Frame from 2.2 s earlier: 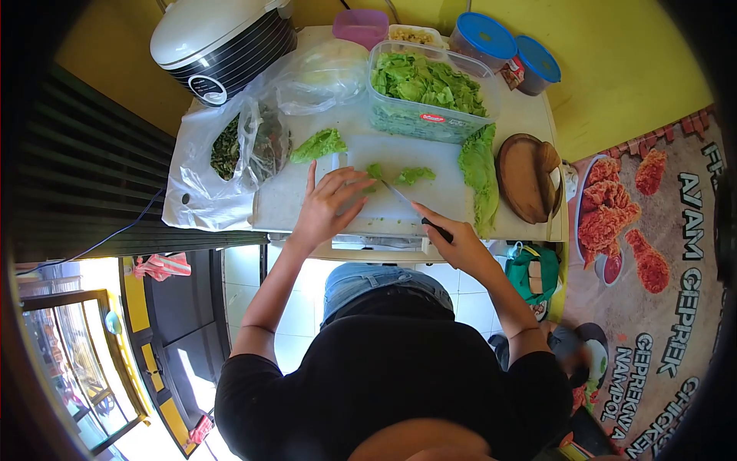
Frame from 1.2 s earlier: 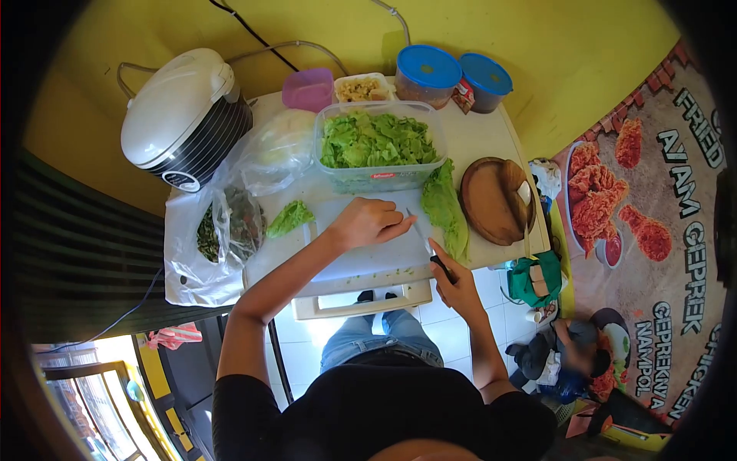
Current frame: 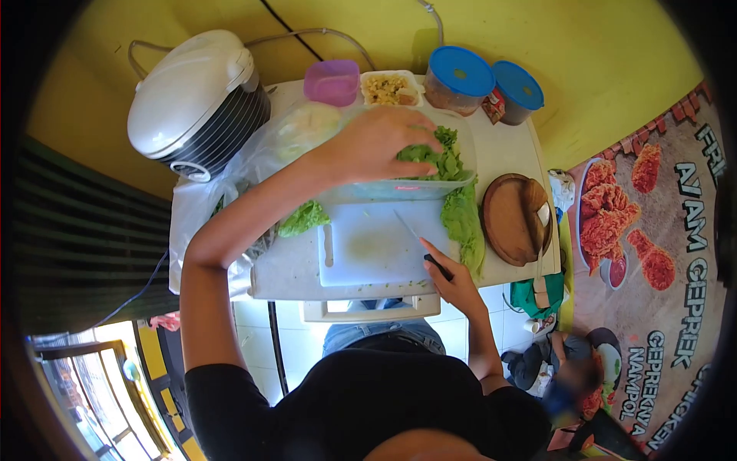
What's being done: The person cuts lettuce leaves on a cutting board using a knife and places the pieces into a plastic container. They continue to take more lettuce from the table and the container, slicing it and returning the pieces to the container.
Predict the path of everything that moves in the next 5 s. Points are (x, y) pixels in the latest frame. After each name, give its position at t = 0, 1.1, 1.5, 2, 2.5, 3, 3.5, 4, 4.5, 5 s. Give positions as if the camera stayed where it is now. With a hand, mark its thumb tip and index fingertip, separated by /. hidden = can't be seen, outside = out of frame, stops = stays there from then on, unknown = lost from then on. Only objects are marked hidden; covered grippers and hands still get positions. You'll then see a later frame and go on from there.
black-handled knife: (421, 247) (436, 257) (423, 264) (399, 268) (410, 262) (414, 268) (411, 265) (405, 257) (402, 251) (407, 259)
small lettuce leaf with stalk: (304, 218) (382, 229) (390, 234) (387, 236) (384, 230) stops
left hand: (425, 176)/(432, 156) (370, 247)/(373, 224) (383, 274)/(382, 250) (366, 272)/(368, 257) (396, 276)/(393, 255) (377, 249)/(388, 233) (382, 258)/(387, 237) (382, 259)/(386, 236) (383, 258)/(388, 238) (382, 255)/(388, 243)
right hand: (426, 269)/(422, 242) (435, 277)/(434, 248) (423, 283)/(422, 252) (403, 286)/(398, 256) (412, 281)/(411, 250) (416, 287)/(416, 258) (412, 281)/(411, 249) (407, 272)/(405, 241) (406, 268)/(403, 239) (411, 282)/(409, 253)

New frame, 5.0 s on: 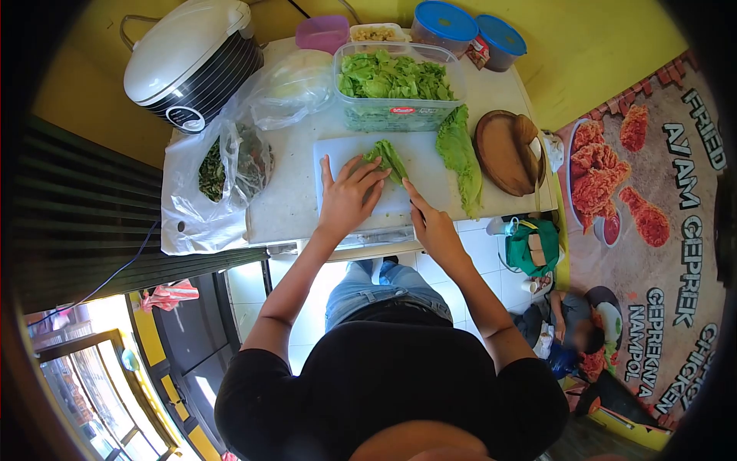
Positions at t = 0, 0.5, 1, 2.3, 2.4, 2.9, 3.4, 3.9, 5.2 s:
black-handled knife: (405, 184) (414, 205) (431, 209) (420, 193) (418, 194) (424, 203) (407, 199) (398, 186) (420, 196)
small lettuce leaf with stalk: (385, 159) (387, 160) (368, 164) (327, 158) stops
bunch of cut lettuce pieces: hidden hidden (396, 160) (396, 172) stops
left hand: (380, 183)/(385, 171) (380, 185)/(385, 172) (366, 191)/(369, 174) (387, 188)/(387, 169) (384, 190)/(386, 170) (378, 198)/(380, 181) (378, 200)/(381, 183) (378, 198)/(379, 183) (377, 185)/(376, 174)
right hand: (412, 210)/(407, 178) (419, 233)/(417, 201) (437, 232)/(433, 202) (424, 214)/(419, 183) (422, 215)/(417, 184) (426, 221)/(422, 191) (413, 221)/(407, 191) (405, 210)/(398, 177) (422, 216)/(418, 185)

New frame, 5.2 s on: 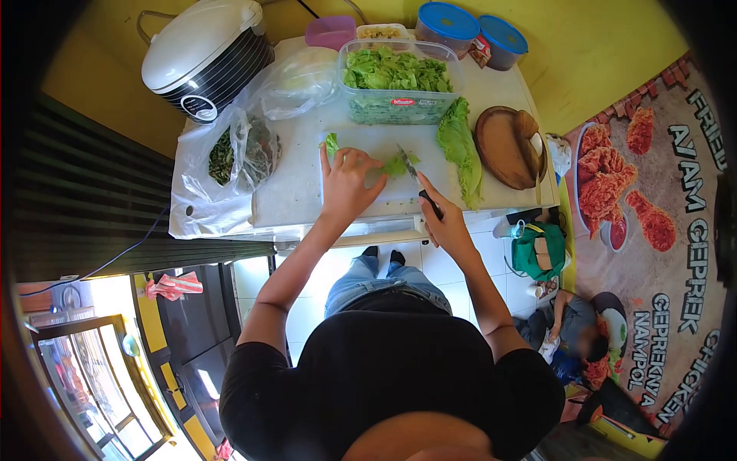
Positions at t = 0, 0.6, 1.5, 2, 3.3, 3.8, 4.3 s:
black-handled knife: (419, 184) (417, 190) (400, 192) (399, 190) (400, 184) (437, 170) (412, 169)
bunch of cut lettuce pieces: (397, 165) (396, 166) (395, 162) (394, 163) (397, 160) (395, 162) (381, 163)
left hand: (378, 174)/(377, 163) (381, 205)/(389, 182) (379, 198)/(381, 180) (377, 195)/(381, 181) (370, 211)/(374, 183) (380, 166)/(385, 152) (366, 161)/(360, 161)
right hand: (421, 204)/(418, 174) (418, 210)/(416, 180) (406, 212)/(401, 183) (407, 216)/(403, 184) (415, 201)/(399, 177) (446, 188)/(434, 162) (420, 186)/(409, 160)

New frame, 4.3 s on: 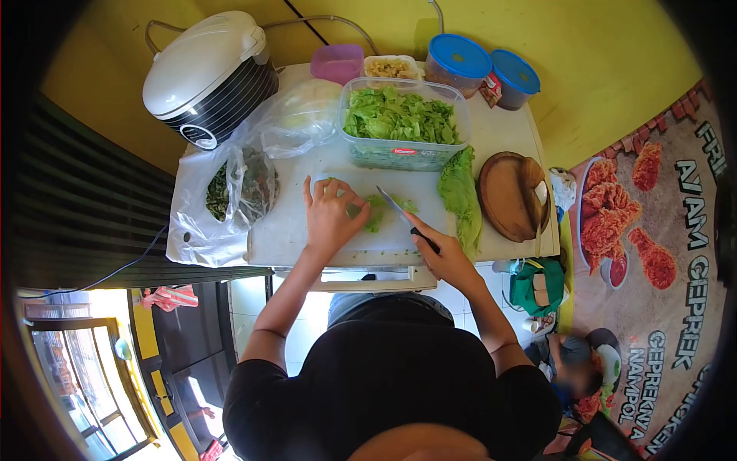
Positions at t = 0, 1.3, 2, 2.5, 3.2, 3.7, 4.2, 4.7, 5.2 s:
black-handled knife: (409, 221) (429, 229) (448, 237) (440, 235) (446, 226) (444, 220) (440, 228) (440, 232) (430, 222)
bunch of cut lettuce pieces: (379, 211) (394, 208) (394, 208) (400, 205) (412, 205) (395, 202) (393, 211) (397, 221) (408, 89)
left hand: (364, 208)/(358, 207) (394, 233)/(373, 189) (370, 233)/(362, 188) (391, 217)/(402, 192) (408, 219)/(412, 198) (398, 193)/(404, 186) (398, 219)/(403, 201) (402, 221)/(407, 215) (433, 101)/(438, 91)
right hand: (416, 240)/(407, 211) (431, 249)/(429, 220) (448, 255)/(448, 229) (441, 256)/(441, 227) (447, 245)/(445, 218) (445, 240)/(443, 212) (442, 246)/(439, 219) (440, 251)/(439, 223) (434, 241)/(432, 213)

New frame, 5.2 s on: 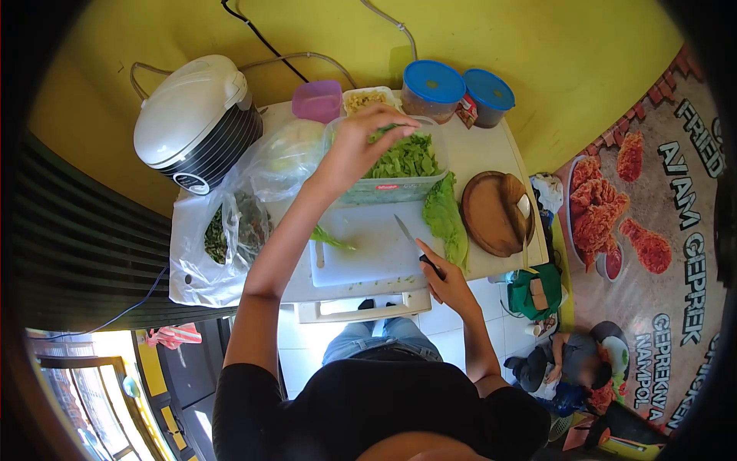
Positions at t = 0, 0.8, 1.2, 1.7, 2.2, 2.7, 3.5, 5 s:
black-handled knife: (418, 249) (415, 243) (414, 259) (390, 270) (383, 260) (389, 267) (374, 272) (373, 241)
small lettuce leaf with stalk: (327, 237) (327, 237) (353, 250) (362, 250) (358, 248) (351, 256) (349, 255) (361, 257)
left hand: (408, 140)/(412, 129) (340, 240)/(343, 227) (366, 247)/(365, 241) (352, 265)/(353, 249) (351, 265)/(353, 250) (349, 267)/(351, 252) (345, 267)/(348, 256) (351, 260)/(351, 251)
right hand: (423, 267)/(419, 241) (418, 261)/(413, 235) (417, 277)/(413, 250) (395, 286)/(389, 259) (391, 283)/(384, 255) (395, 282)/(388, 254) (381, 292)/(373, 264) (369, 265)/(366, 249)

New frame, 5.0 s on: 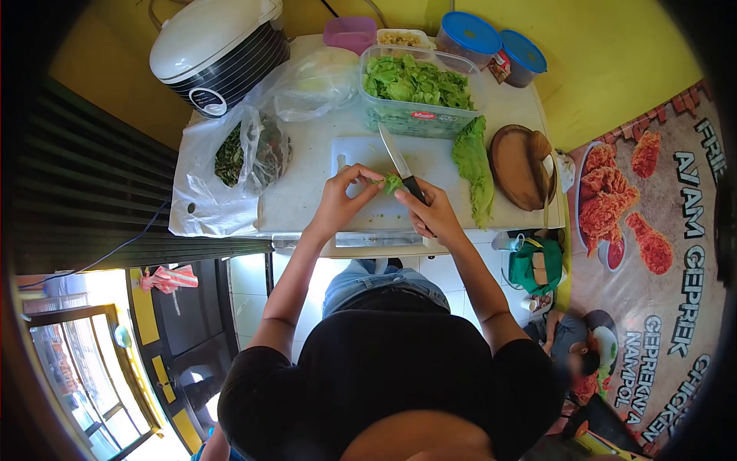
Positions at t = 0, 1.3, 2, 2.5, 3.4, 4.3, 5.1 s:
black-handled knife: (403, 169) (400, 159) (395, 164) (371, 177) (392, 195) (408, 214) (400, 199)
small lettuce leaf with stalk: (391, 182) (379, 178) (377, 194) (367, 199) (377, 178) stops
left hand: (378, 187)/(378, 179) (363, 181)/(372, 171) (354, 207)/(370, 195) (363, 214)/(365, 205) (369, 206)/(370, 187) (362, 208)/(365, 194) (372, 186)/(369, 183)
right hand: (399, 192)/(393, 179) (394, 179)/(402, 172) (395, 182)/(394, 172) (375, 200)/(381, 194) (399, 210)/(389, 186) (417, 232)/(407, 205) (407, 218)/(401, 190)

